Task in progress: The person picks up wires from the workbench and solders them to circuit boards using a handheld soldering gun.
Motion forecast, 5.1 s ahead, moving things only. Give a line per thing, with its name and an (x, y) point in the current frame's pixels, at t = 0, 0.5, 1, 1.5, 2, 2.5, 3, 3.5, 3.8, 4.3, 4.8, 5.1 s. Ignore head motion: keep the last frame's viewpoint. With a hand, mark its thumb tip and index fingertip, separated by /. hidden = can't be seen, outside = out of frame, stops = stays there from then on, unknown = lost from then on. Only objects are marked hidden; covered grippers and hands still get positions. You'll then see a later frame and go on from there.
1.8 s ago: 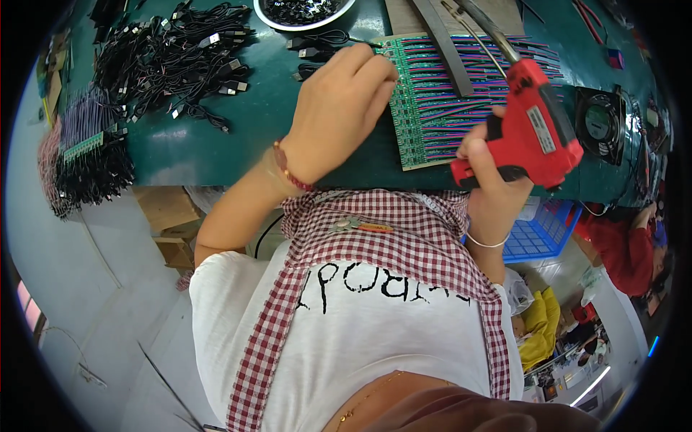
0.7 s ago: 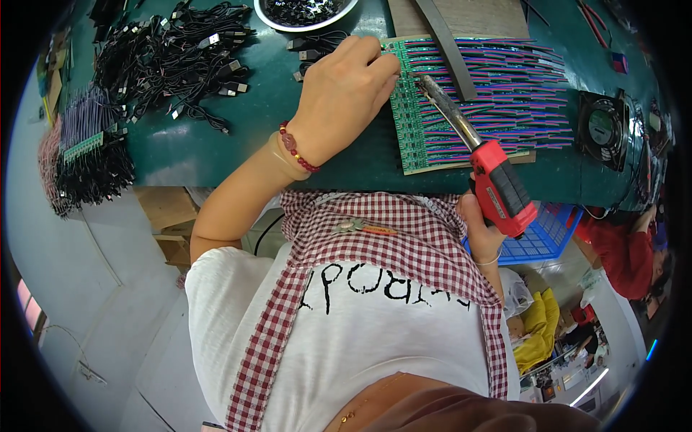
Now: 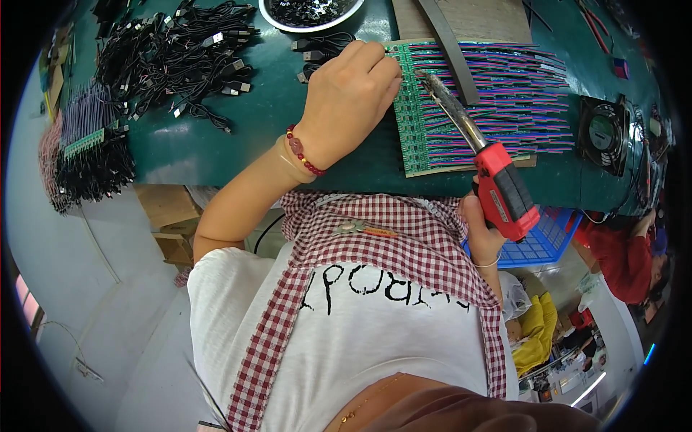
red soldering gun: (500, 186) (496, 186) (496, 188) (511, 191) (554, 204) (612, 208) (619, 253) (630, 258) (554, 160) (509, 122) (497, 116) (489, 117)
coiled black USB cable: hidden hidden hidden hidden hidden hidden hidden (283, 84) (331, 93) (395, 158) (386, 146) (402, 158)
right hand: (466, 198)/(477, 178) (464, 199)/(474, 183) (463, 200)/(472, 184) (469, 201)/(479, 186) (522, 209)/(527, 183) (607, 210)/(604, 207) (615, 237)/(616, 224) (620, 246)/(622, 218) (504, 166)/(527, 132) (442, 146)/(470, 108) (438, 142)/(457, 108) (428, 150)/(429, 136)

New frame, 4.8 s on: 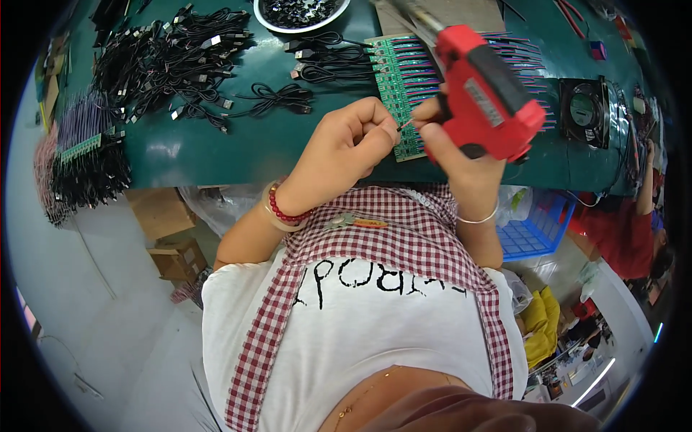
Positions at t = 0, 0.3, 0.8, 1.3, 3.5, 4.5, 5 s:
red soldering gun: (481, 95) (473, 97) (474, 88) (516, 117) (489, 180) (481, 182) (506, 180)
coiled black USB cable: (378, 132) (394, 142) (382, 132) hidden hidden hidden hidden
left hand: (393, 131)/(391, 142) (399, 141)/(400, 149) (393, 130)/(389, 123) (374, 82)/(371, 78) (385, 80)/(381, 74) stops
right hand: (428, 125)/(443, 92) (419, 133)/(419, 119) (425, 120)/(430, 109) (463, 133)/(477, 108) (460, 195)/(469, 169) (451, 197)/(459, 174) (470, 190)/(478, 164)

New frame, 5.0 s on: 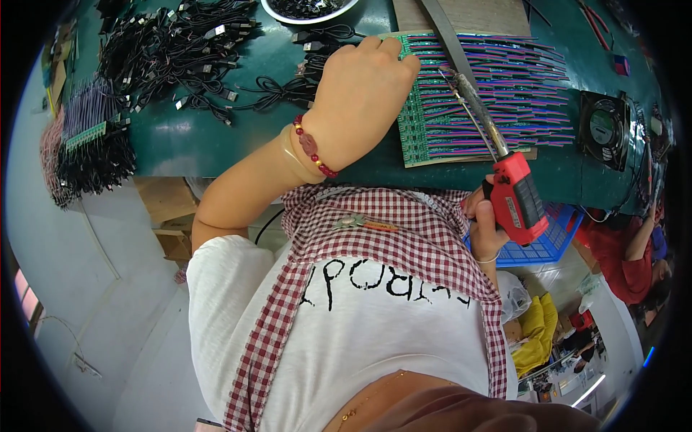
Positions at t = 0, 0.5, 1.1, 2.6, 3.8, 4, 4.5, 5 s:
red soldering gun: (516, 192) (531, 194) (534, 191) (505, 123) (514, 178) (502, 184) (499, 193) (493, 195)
coiled black USB cable: hidden hidden (270, 37) (396, 147) hidden hidden hidden hidden
left hand: (397, 79)/(395, 72) (308, 43)/(307, 37) (266, 43)/(265, 32) (426, 152)/(420, 149) (396, 91)/(392, 86) stops
right hand: (478, 199)/(489, 172) (495, 196)/(504, 169) (498, 196)/(508, 167) (442, 144)/(448, 131) (483, 192)/(491, 167) (472, 201)/(480, 179) (464, 204)/(473, 184) (461, 208)/(469, 192)

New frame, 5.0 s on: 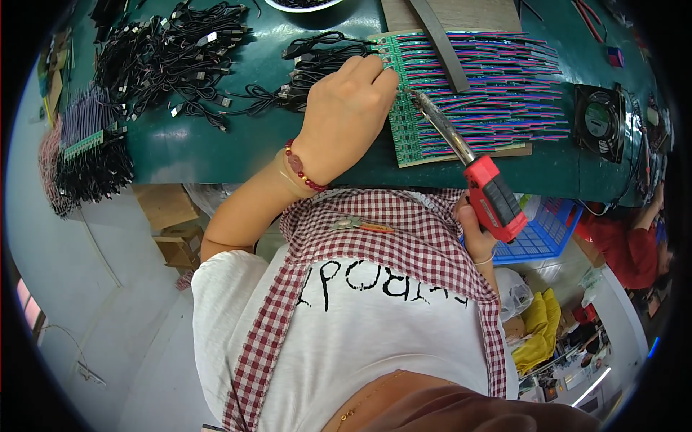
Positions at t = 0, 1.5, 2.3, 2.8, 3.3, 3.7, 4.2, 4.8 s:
red soldering gun: (490, 192) (508, 198) (529, 197) (540, 194) (501, 108) (487, 109) (547, 125) (493, 128)
coiled black USB cable: hidden hidden hidden (242, 89) (386, 136) (389, 148) (375, 151) (364, 203)
left hand: (387, 93)/(383, 91) (388, 92)/(386, 88) (291, 87)/(300, 69) (213, 91)/(225, 73) (407, 138)/(407, 117) (411, 149)/(401, 136) (403, 145)/(393, 146) (412, 158)/(409, 167)
right hand: (458, 207)/(466, 190) (472, 207)/(481, 181) (498, 201)/(504, 172) (509, 198)/(515, 168) (440, 138)/(459, 108) (427, 134)/(444, 122) (478, 139)/(501, 110) (433, 158)/(439, 137)

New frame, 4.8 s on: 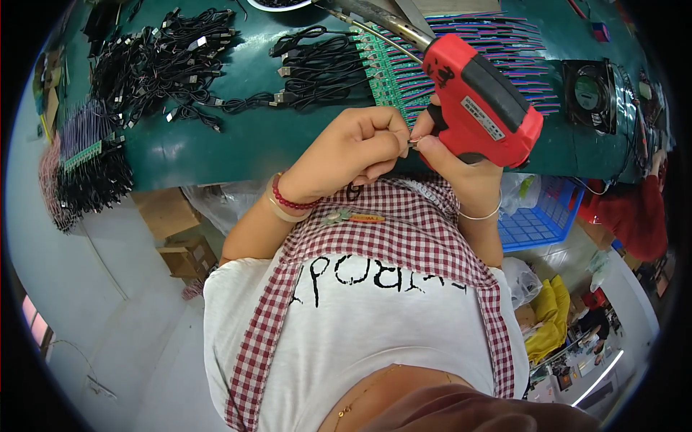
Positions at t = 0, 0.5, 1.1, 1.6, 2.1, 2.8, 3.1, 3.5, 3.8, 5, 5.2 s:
red soldering gun: (478, 103) (478, 105) (491, 103) (477, 98) (477, 95) (503, 168) (488, 176) (484, 180) (492, 183) (489, 188) (502, 182)
coiled black USB cable: (357, 188) (355, 197) (386, 157) (384, 142) (385, 144) hidden hidden hidden hidden hidden hidden
left hand: (401, 140)/(399, 150) (404, 146)/(401, 158) (413, 150)/(409, 152) (399, 134)/(396, 131) (401, 138)/(396, 134) (373, 85)/(372, 81) (373, 83)/(372, 79) (374, 85)/(372, 81) (374, 85)/(372, 81) (376, 90)/(371, 85) (369, 93)/(363, 84)
right hand: (422, 137)/(425, 117) (421, 146)/(425, 117) (434, 127)/(450, 99) (422, 128)/(429, 113) (422, 126)/(428, 113) (478, 184)/(478, 154) (461, 195)/(466, 169) (452, 198)/(459, 173) (461, 200)/(468, 170) (458, 204)/(459, 189) (472, 199)/(473, 168)

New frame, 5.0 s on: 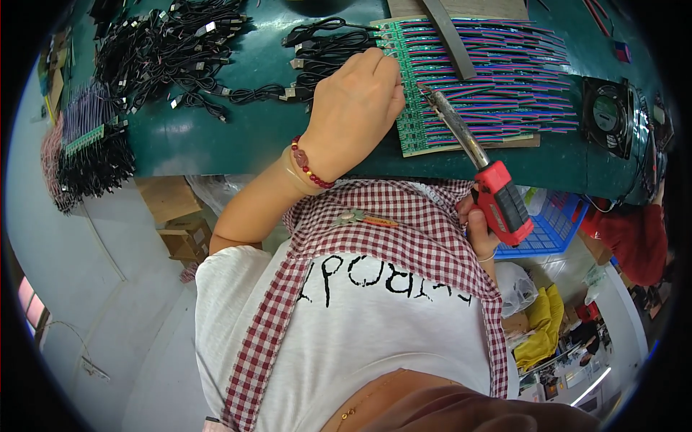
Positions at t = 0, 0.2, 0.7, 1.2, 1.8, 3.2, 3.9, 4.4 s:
red soldering gun: (498, 199) (512, 195) (533, 186) (516, 123) (524, 112) (503, 116) (510, 110) (519, 192)
coiled black USB cable: (257, 93) (257, 93) (231, 90) (357, 105) (379, 141) (388, 142) (381, 135) hidden
left hand: (392, 89)/(388, 83) (386, 91)/(380, 82) (239, 93)/(233, 77) (324, 102)/(311, 77) (399, 138)/(393, 138) (421, 146)/(413, 140) (400, 120)/(402, 115) (395, 97)/(390, 92)
right hand: (466, 211)/(468, 196) (481, 209)/(485, 177) (503, 198)/(504, 162) (442, 144)/(469, 102) (452, 131)/(458, 114) (434, 143)/(458, 98) (450, 134)/(467, 104) (488, 205)/(492, 176)

